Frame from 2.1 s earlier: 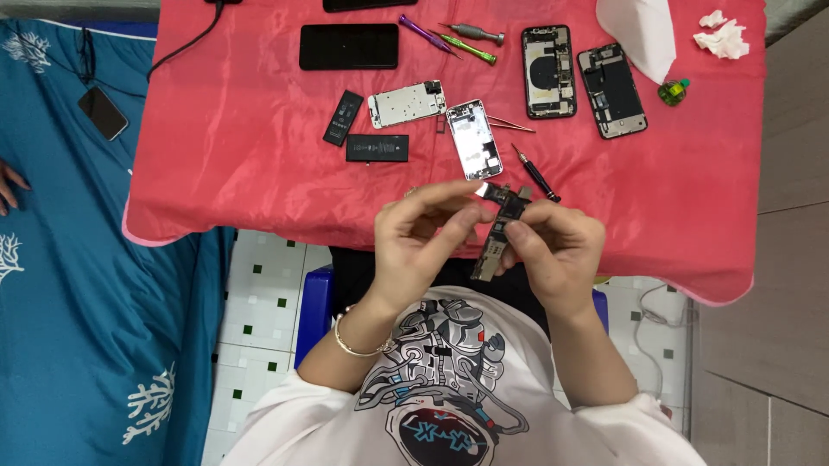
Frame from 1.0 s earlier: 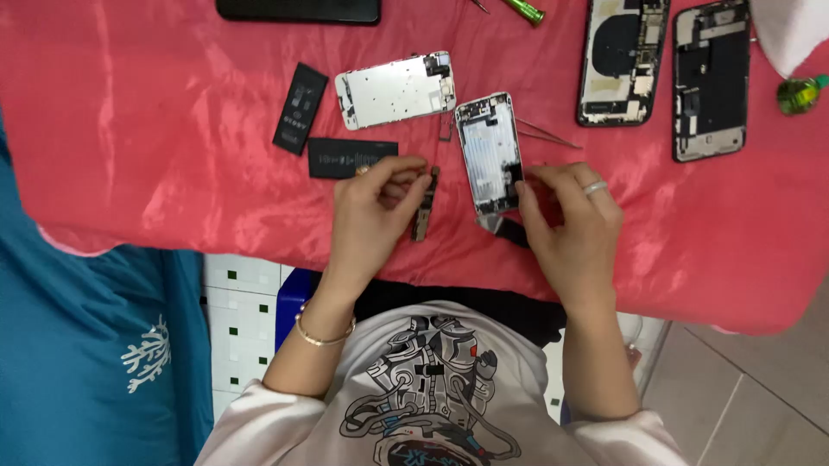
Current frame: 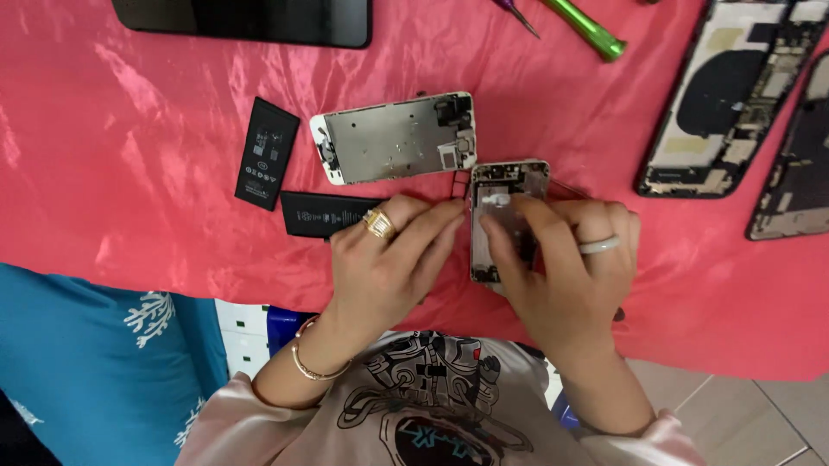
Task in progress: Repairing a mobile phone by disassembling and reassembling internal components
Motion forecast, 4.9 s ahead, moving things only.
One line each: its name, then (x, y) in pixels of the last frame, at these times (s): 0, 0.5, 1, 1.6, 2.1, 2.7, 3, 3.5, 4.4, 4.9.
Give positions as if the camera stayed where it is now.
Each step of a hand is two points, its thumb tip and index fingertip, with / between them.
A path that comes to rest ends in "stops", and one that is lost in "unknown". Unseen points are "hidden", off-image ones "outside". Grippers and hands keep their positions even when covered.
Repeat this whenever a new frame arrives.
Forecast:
black precision screwdriver: hidden hidden hidden hidden (599, 259) (639, 258) (642, 257) (621, 248) (610, 263) (610, 259)
left hand: (457, 219)/(458, 203) (453, 200)/(456, 193) (466, 202)/(463, 196) (460, 204)/(462, 200) (387, 227)/(378, 214) (340, 273)/(337, 259) (329, 236)/(323, 227) (336, 161)/(330, 155) (379, 120)/(369, 116) (388, 110)/(376, 115)
right hand: (489, 213)/(518, 203) (491, 193)/(496, 184) (497, 193)/(504, 184) (489, 196)/(494, 175) (607, 246)/(617, 235) (632, 294)/(632, 277) (636, 283)/(630, 265) (598, 242)/(608, 228) (584, 241)/(602, 223) (584, 240)/(599, 223)

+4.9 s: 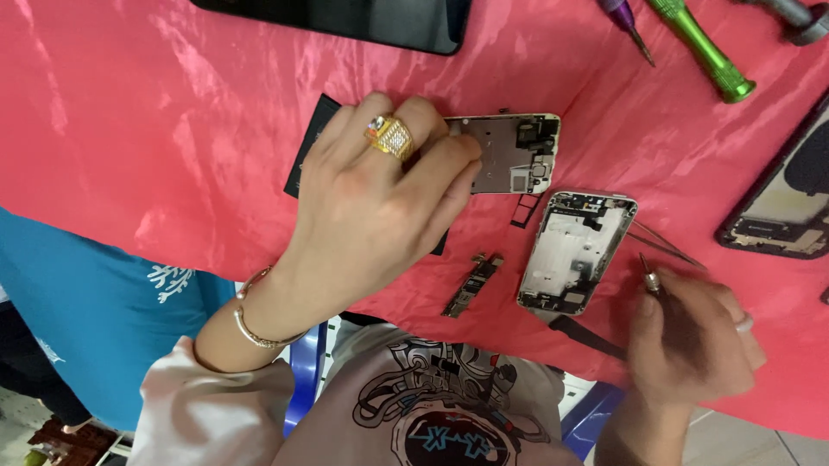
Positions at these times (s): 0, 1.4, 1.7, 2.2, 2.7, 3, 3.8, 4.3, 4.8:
black precision screwdriver: (666, 304) (669, 302) (672, 302) (658, 304) (657, 337) (664, 332) stops
thin metal tweezers: (667, 246) (667, 246) (667, 246) (667, 246) (667, 246) (660, 236) (551, 269) stops
left hand: (476, 145)/(461, 149) (446, 217)/(427, 216) (456, 300)/(432, 287) (466, 386)/(438, 354) (486, 461)/(464, 436) (480, 401)/(460, 379) (526, 288)/(532, 292) (527, 278)/(541, 279) (535, 280)/(547, 273)
right hand: (651, 290)/(670, 273) (662, 286)/(677, 271) (666, 290)/(677, 280) (654, 305)/(673, 289) (687, 346)/(700, 336) (685, 300)/(717, 288) (584, 265)/(565, 224) (563, 249)/(575, 205) (572, 245)/(570, 204)

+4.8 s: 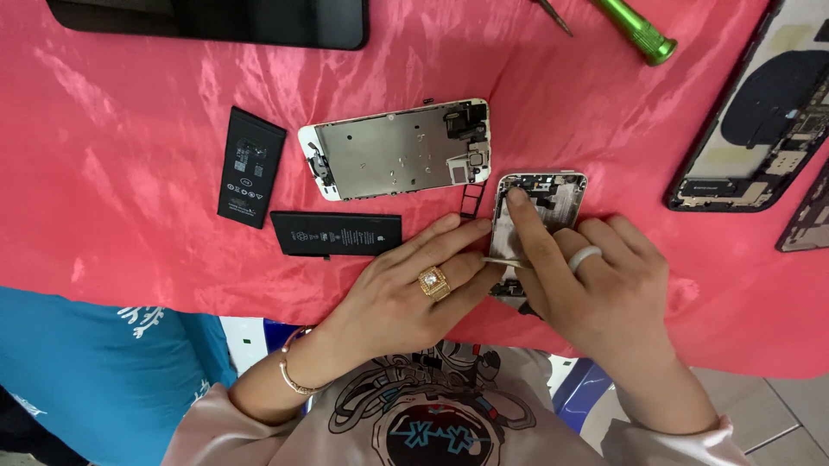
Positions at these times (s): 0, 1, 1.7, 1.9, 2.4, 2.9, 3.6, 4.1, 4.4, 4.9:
open silver phone rear housing: (534, 230) (539, 250) (539, 250) (539, 250) (539, 250) (539, 250) (537, 248) (537, 236) stops
thin metal tweezers: (513, 263) (543, 367) (544, 401) (536, 398) (542, 387) (540, 375) (577, 249) (570, 221) stops
left hand: (487, 277)/(498, 267) (507, 406)/(498, 375) outside outside/(521, 465) outside/(532, 457) outside/(530, 451) (512, 298)/(509, 272) (511, 259)/(511, 233) (509, 258)/(510, 228) (507, 256)/(505, 226)
right hand: (520, 236)/(512, 193) (546, 404)/(563, 390) (562, 461)/(569, 421) (558, 451)/(572, 440) (557, 446)/(577, 440) (554, 427)/(578, 421) (556, 276)/(560, 266) (532, 219)/(537, 222) (529, 209)/(544, 223) (527, 211)/(536, 222)

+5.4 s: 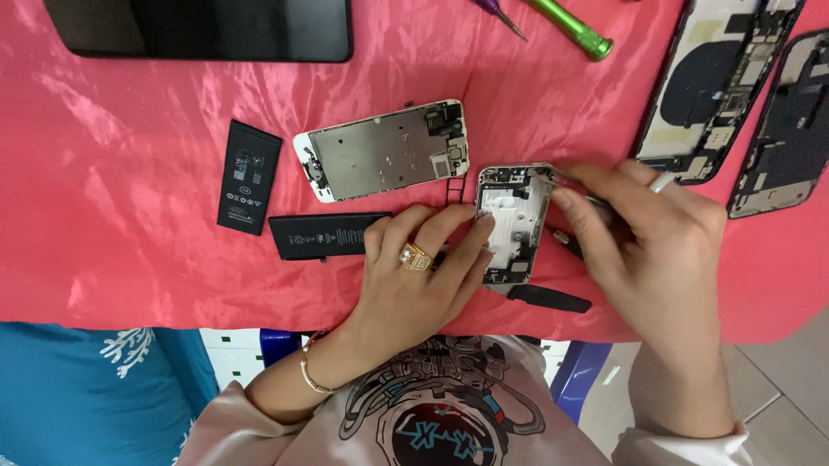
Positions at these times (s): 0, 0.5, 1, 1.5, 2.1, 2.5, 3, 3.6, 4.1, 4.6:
open silver phone rear housing: (513, 225) (512, 225) (516, 223) (516, 223) (513, 223) (502, 220) (495, 219) (491, 220) (491, 224) (495, 227)
thin metal tweezers: (583, 197) (542, 152) (539, 150) (541, 151) (539, 203) (530, 194) (519, 190) (508, 189) stops
left hand: (484, 242)/(485, 221) (475, 235)/(489, 205) (473, 231)/(493, 185) (472, 231)/(493, 184) (468, 235)/(495, 189) (473, 227)/(487, 188) (473, 222)/(484, 185) (465, 225)/(482, 185) (467, 225)/(481, 191) (475, 230)/(484, 193)
right hand: (555, 192)/(560, 175) (555, 148)/(551, 137) (550, 146)/(551, 134) (557, 147)/(554, 134) (527, 206)/(534, 195) (504, 187)/(509, 185) (500, 185)/(514, 183) (505, 187)/(511, 177) (504, 194)/(511, 183) (501, 198)/(507, 186)

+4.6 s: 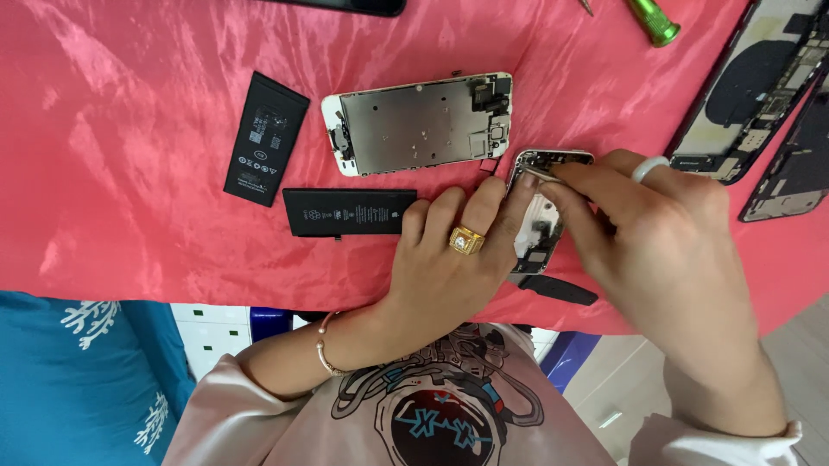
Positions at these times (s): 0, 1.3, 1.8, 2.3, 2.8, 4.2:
thin metal tweezers: (556, 180) (573, 183) (577, 185) (578, 188) (638, 225) (663, 211)
left hand: (512, 216)/(528, 177) (497, 217)/(524, 184) (503, 211)/(529, 168) (512, 222)/(535, 169) (507, 227)/(537, 177) (575, 242)/(572, 237)
right hand: (549, 183)/(555, 171) (550, 182)/(568, 178) (554, 182)/(564, 179) (568, 192)/(583, 183) (619, 213)/(621, 204) (666, 208)/(679, 196)

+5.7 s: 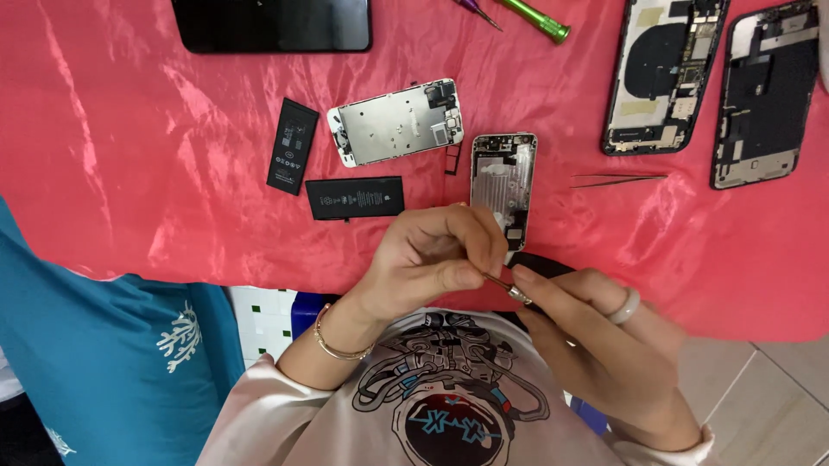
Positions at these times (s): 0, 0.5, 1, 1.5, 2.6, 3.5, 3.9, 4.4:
black precision screwdriver: (538, 311) (542, 310) (540, 312) (541, 312) hidden (540, 279) (544, 265) (537, 231)
left hand: (477, 276)/(482, 269) (489, 279)/(494, 270) (491, 280)/(491, 272) (493, 289)/(492, 276) (479, 269)/(488, 252) (470, 250)/(485, 241) (455, 201)/(447, 183) (471, 187)/(470, 166)
right hand: (524, 299)/(525, 272) (530, 303)/(533, 272) (533, 306)/(532, 276) (527, 306)/(523, 280) (540, 278)/(497, 258) (513, 269)/(508, 244) (526, 259)/(520, 228) (523, 222)/(507, 193)

